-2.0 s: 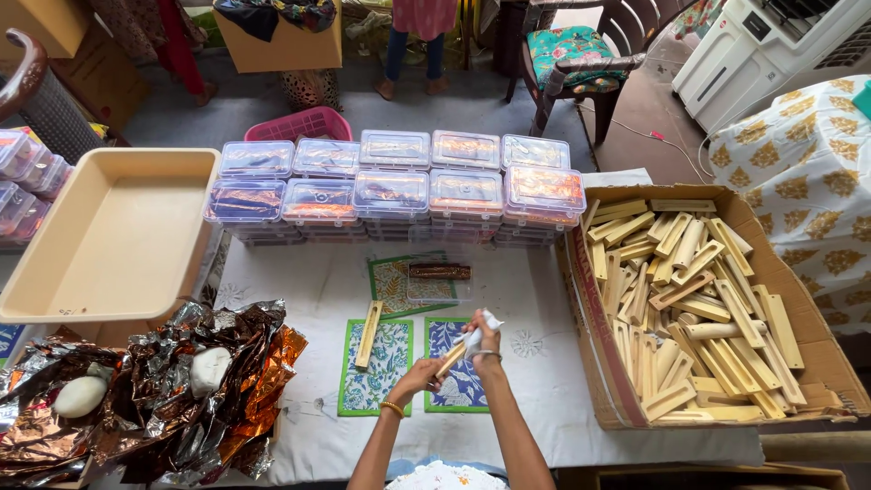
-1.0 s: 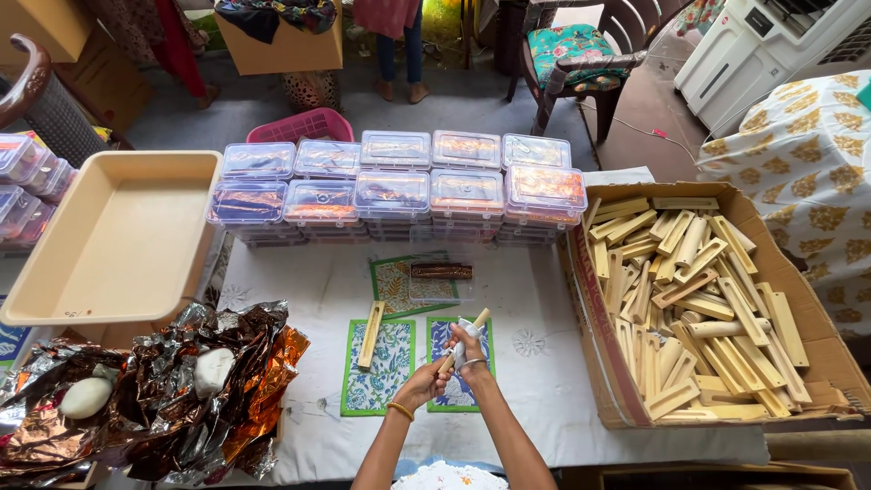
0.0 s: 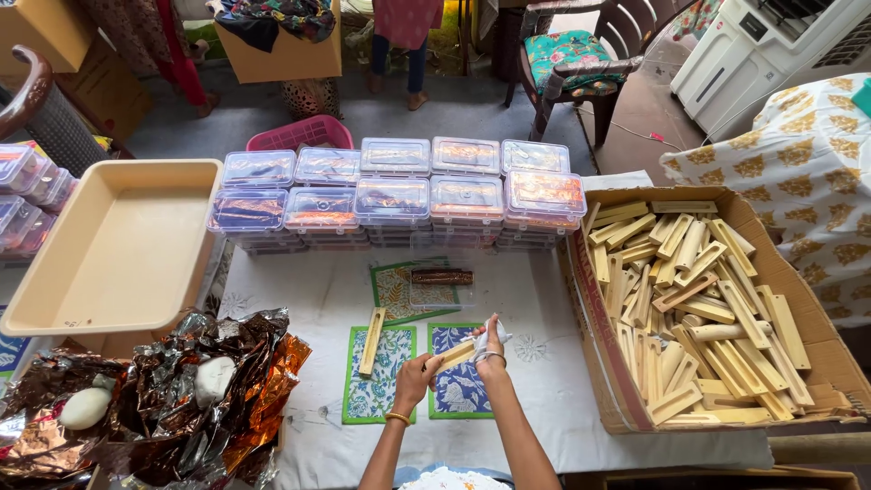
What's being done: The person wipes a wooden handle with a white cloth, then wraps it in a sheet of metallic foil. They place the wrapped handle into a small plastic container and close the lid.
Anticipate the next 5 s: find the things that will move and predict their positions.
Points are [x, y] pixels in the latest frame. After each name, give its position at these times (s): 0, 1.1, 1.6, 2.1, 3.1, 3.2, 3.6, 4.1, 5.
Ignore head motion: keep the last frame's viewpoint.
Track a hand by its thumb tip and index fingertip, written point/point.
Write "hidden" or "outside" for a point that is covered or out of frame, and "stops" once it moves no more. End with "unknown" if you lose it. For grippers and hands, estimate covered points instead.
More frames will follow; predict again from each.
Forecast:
grooved wooden handle half: [457, 354] [436, 338] [463, 343] [465, 327] [420, 357] [421, 358] [424, 348] [416, 350] [415, 349]
grooved wooden handle half: [372, 342] [372, 342] [372, 342] [404, 351] [419, 360] [419, 362] [420, 349] [412, 351] [411, 352]
white cloth: [491, 339] [513, 340] stops
left hand: [441, 356]/[439, 369] [422, 353]/[433, 369] [375, 352]/[351, 336] [383, 364]/[386, 358] [408, 368]/[396, 348] [407, 368]/[395, 348] [407, 351]/[399, 340] [415, 349]/[410, 339] [417, 349]/[411, 342]
right hand: [496, 315]/[487, 327] [473, 342]/[471, 336] [455, 342]/[452, 346] [460, 340]/[471, 331] [438, 366]/[437, 348] [438, 370]/[437, 350] [428, 369]/[432, 351] [423, 376]/[425, 359] [421, 375]/[424, 359]

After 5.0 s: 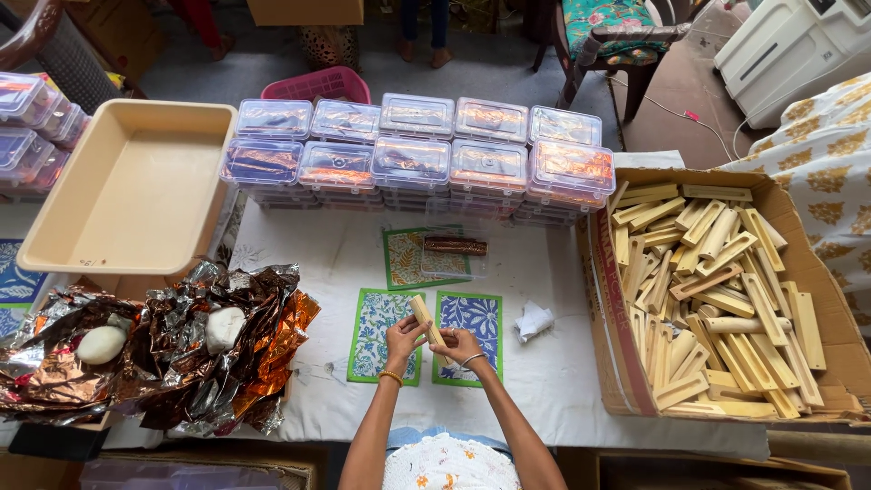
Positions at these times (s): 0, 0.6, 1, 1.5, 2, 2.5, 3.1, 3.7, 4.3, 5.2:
grooved wooden handle half: [426, 321] [448, 330] [448, 329] [443, 330] [444, 333] [445, 333] [450, 338] [448, 352] stops
grooved wooden handle half: [423, 324] [449, 333] [448, 331] [444, 332] [446, 336] [446, 335] [445, 346] [441, 356] stops
angular white stone: [225, 328] [225, 328] [225, 328] [225, 328] [225, 328] [225, 328] [231, 327] [246, 326] [236, 334] [210, 347]
left hand: [429, 322]/[423, 314] [383, 305]/[381, 305] [262, 316]/[241, 307] [239, 329]/[214, 318] [219, 324]/[217, 319] [253, 329]/[247, 329] [248, 334]/[215, 316] [263, 330]/[226, 312] [259, 335]/[226, 329] [247, 350]/[206, 337]
right hand: [431, 347]/[434, 332] [444, 341]/[450, 331] [447, 334]/[446, 333] [443, 333]/[441, 333] [444, 337]/[442, 336] [445, 337]/[443, 336] [404, 333]/[409, 312] [259, 316]/[252, 310] [258, 312]/[266, 306] [266, 286]/[272, 285]

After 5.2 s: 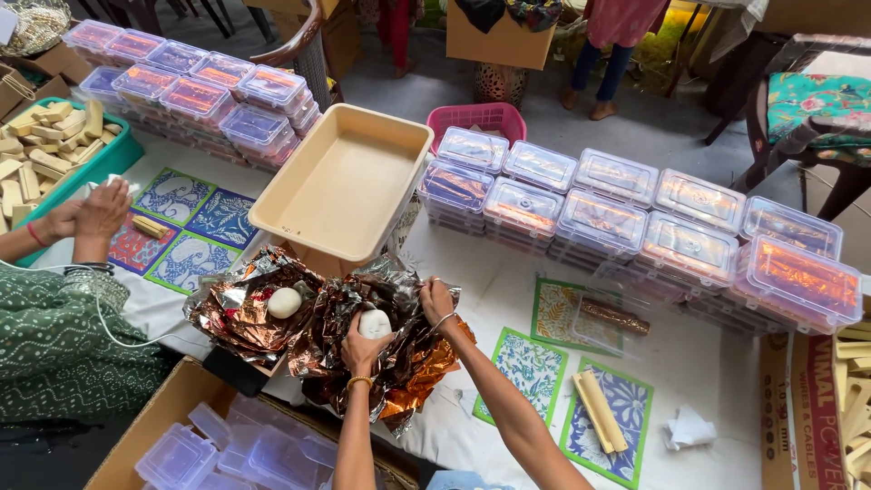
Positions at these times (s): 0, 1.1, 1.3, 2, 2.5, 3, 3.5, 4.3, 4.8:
silver and copper foil sheet: [403, 289] [539, 340] [557, 355] [536, 339] [557, 365] [545, 373] [542, 384] [540, 396] [536, 410]
left hand: [392, 335]/[362, 311] [535, 345]/[530, 333] [549, 355]/[546, 354] [525, 360]/[515, 365] [544, 350]/[536, 321] [576, 385]/[563, 370] [538, 356]/[525, 351] [512, 373]/[502, 376] [518, 384]/[503, 381]
right hand: [425, 283]/[429, 283] [600, 363]/[606, 370] [583, 367]/[559, 362] [591, 365]/[583, 360] [587, 368]/[596, 358] [573, 380]/[588, 359] [586, 372]/[591, 365] [596, 381]/[609, 371] [533, 387]/[542, 378]

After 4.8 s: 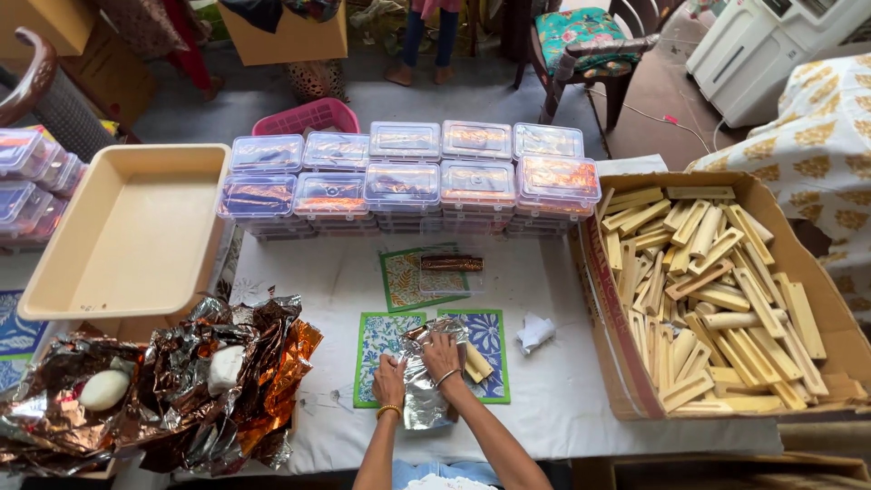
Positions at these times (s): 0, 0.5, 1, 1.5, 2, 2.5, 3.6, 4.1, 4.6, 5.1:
grooved wooden handle half: [478, 359] [478, 359] [474, 332] [469, 352] [466, 349] [493, 318] [464, 331] [453, 337] [446, 334] [454, 331]
grooved wooden handle half: [470, 366] [470, 366] [470, 366] [457, 349] [458, 346] [477, 311] [458, 329] [448, 335] [441, 333] [449, 330]
silver and copper foil sheet: [430, 373] [418, 361] [422, 354] [411, 359] [415, 358] [442, 372] [440, 373] [442, 371] [435, 351] [440, 345]
left hand: [405, 358]/[392, 361] [432, 374]/[415, 345] [429, 375]/[397, 328] [421, 375]/[375, 336] [422, 377]/[378, 338] [459, 384]/[443, 342] [415, 339]/[425, 316] [436, 356]/[409, 307] [436, 353]/[408, 306] [433, 321]/[432, 309]
right hand: [422, 354]/[428, 343] [436, 334]/[436, 318] [464, 341]/[469, 321] [453, 361]/[460, 333] [454, 358]/[464, 331] [469, 330]/[481, 305] [457, 348]/[462, 325] [469, 338]/[459, 317] [457, 328]/[448, 311] [454, 325]/[450, 310]

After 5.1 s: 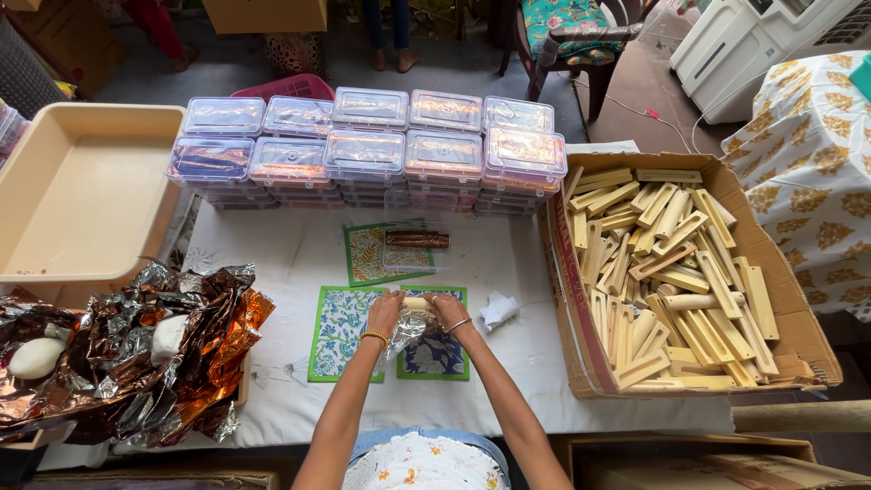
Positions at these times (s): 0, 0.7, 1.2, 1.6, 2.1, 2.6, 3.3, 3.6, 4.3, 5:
silver and copper foil sheet: [411, 327] [406, 333] [411, 334] [412, 325] [414, 346] [419, 339] [417, 347] [417, 343] [415, 337] [420, 326]
left hand: [405, 303]/[405, 291] [402, 315]/[406, 294] [402, 314]/[405, 301] [385, 310]/[384, 296] [395, 304]/[402, 298] [394, 304]/[404, 291] [391, 304]/[400, 288] [417, 308]/[417, 289] [404, 305]/[410, 301] [404, 308]/[405, 306]

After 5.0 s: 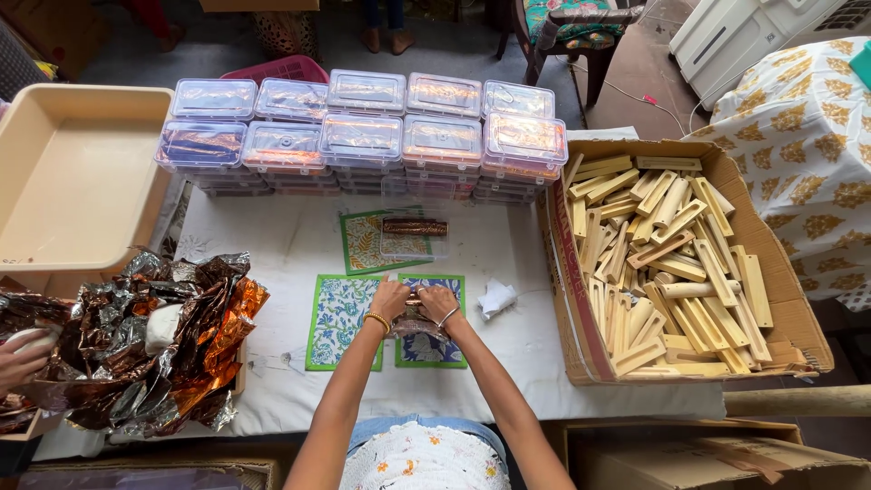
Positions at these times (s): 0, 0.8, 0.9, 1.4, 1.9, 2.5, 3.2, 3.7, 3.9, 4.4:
silver and copper foil sheet: [416, 318] [415, 317] [414, 317] [412, 335] [415, 332] [413, 327] [413, 326] [408, 324] stops
left hand: [400, 301]/[401, 298] [404, 302]/[404, 294] [400, 299]/[404, 291] [403, 303]/[406, 294] [400, 301]/[407, 293] [404, 301]/[406, 289] [400, 294]/[406, 285] [402, 327]/[366, 290] [402, 328]/[365, 289] [421, 342]/[430, 317]

